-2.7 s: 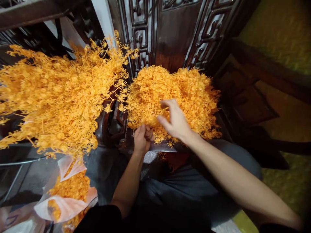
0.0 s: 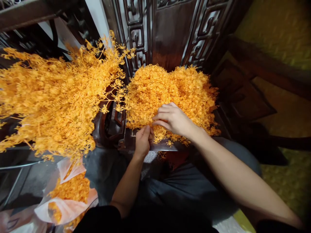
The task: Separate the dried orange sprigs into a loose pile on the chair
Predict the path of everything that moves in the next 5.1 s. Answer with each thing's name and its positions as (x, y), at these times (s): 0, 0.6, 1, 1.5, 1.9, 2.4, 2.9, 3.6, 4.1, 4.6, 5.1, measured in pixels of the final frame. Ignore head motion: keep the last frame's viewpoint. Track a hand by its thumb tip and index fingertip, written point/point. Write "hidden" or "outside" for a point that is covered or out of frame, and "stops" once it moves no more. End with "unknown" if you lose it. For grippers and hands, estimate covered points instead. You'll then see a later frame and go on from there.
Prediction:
orange branching sprig: (153, 124) (154, 122) (156, 122) (153, 124) (153, 121) (142, 123) (149, 124) (148, 123) (147, 122) (150, 122) (153, 123)
left hand: (149, 126)/(151, 134) (146, 127)/(146, 135) (150, 131)/(150, 139) (147, 131)/(144, 140) (146, 129)/(146, 139) (137, 128)/(138, 137) (145, 128)/(148, 132) unknown
right hand: (153, 123)/(153, 121) (172, 96)/(176, 98) (161, 116)/(156, 109) (176, 105)/(176, 103) (161, 115)/(155, 109) (184, 99)/(184, 96) (156, 107)/(149, 109) (184, 84)/(180, 92) (176, 102)/(177, 93) (155, 116)/(156, 111) (157, 130)/(145, 113)

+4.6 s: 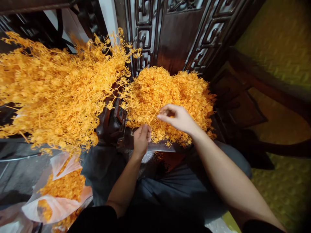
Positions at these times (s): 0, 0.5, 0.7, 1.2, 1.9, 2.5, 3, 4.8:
left hand: (147, 124)/(150, 132) (149, 124)/(151, 132) (151, 125)/(152, 134) (153, 129)/(154, 138) (149, 127)/(150, 135) (155, 131)/(155, 139) (148, 130)/(148, 138) (156, 127)/(149, 133)
right hand: (159, 115)/(160, 111) (161, 129)/(150, 112) (169, 132)/(154, 112) (160, 127)/(157, 123) (167, 118)/(165, 113) (154, 125)/(157, 124) (180, 104)/(181, 100) (155, 115)/(160, 114)

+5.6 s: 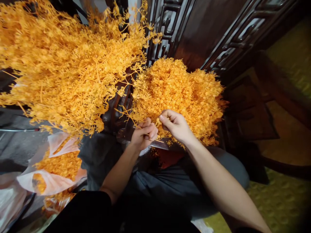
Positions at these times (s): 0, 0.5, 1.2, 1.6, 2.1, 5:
orange branching sprig: (148, 123) (158, 140) (154, 144) (161, 133) (185, 140) hidden
left hand: (155, 126)/(144, 129) (167, 135)/(156, 135) (165, 139)/(155, 136) (167, 131)/(167, 125) (185, 153)/(177, 119) (105, 139)/(103, 136)

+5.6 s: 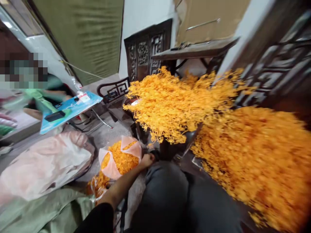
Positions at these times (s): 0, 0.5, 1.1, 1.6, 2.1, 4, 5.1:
orange branching sprig: hidden hidden hidden (184, 91) (182, 110) outside outside
left hand: (158, 153)/(157, 153) (172, 110)/(170, 107) (179, 107)/(178, 108) (181, 92)/(180, 94) (184, 104)/(192, 98) (307, 181)/outside outside

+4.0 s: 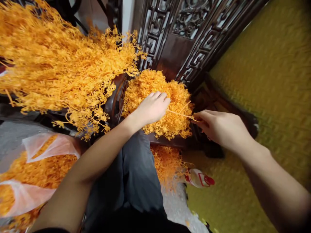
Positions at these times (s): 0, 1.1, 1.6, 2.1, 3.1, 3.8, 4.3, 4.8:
orange branching sprig: (174, 114) (173, 111) (177, 117) (186, 163) (179, 147) (176, 138) (170, 104) (152, 98)
left hand: (165, 108)/(167, 108) (168, 118)/(167, 117) (178, 118)/(165, 110) (175, 150)/(166, 139) (170, 130)/(173, 115) (175, 144)/(168, 149) (158, 107)/(158, 119) (141, 98)/(140, 110)
right hand: (195, 121)/(194, 120) (165, 113)/(164, 105) (180, 105)/(178, 110) (170, 158)/(180, 162) (169, 139)/(175, 140) (178, 139)/(172, 135) (173, 116)/(190, 90) (196, 77)/(194, 83)

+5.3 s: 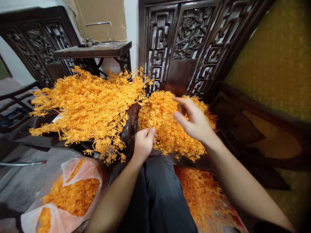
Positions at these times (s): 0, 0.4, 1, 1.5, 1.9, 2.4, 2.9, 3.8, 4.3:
orange branching sprig: (166, 126) (170, 126) (178, 130) (186, 141) (174, 134) (165, 121) (168, 134) (164, 133) (158, 126)
left hand: (155, 126)/(156, 137) (161, 128)/(159, 140) (165, 133)/(163, 145) (171, 137)/(165, 151) (160, 132)/(157, 145) (159, 128)/(158, 139) (163, 133)/(159, 148) (162, 134)/(158, 146) (155, 128)/(153, 138)
right hand: (176, 112)/(174, 109) (200, 91)/(199, 99) (186, 98)/(186, 107) (174, 122)/(172, 126) (186, 102)/(184, 110) (162, 122)/(170, 101) (180, 96)/(184, 107) (177, 103)/(183, 112) (178, 112)/(170, 120)

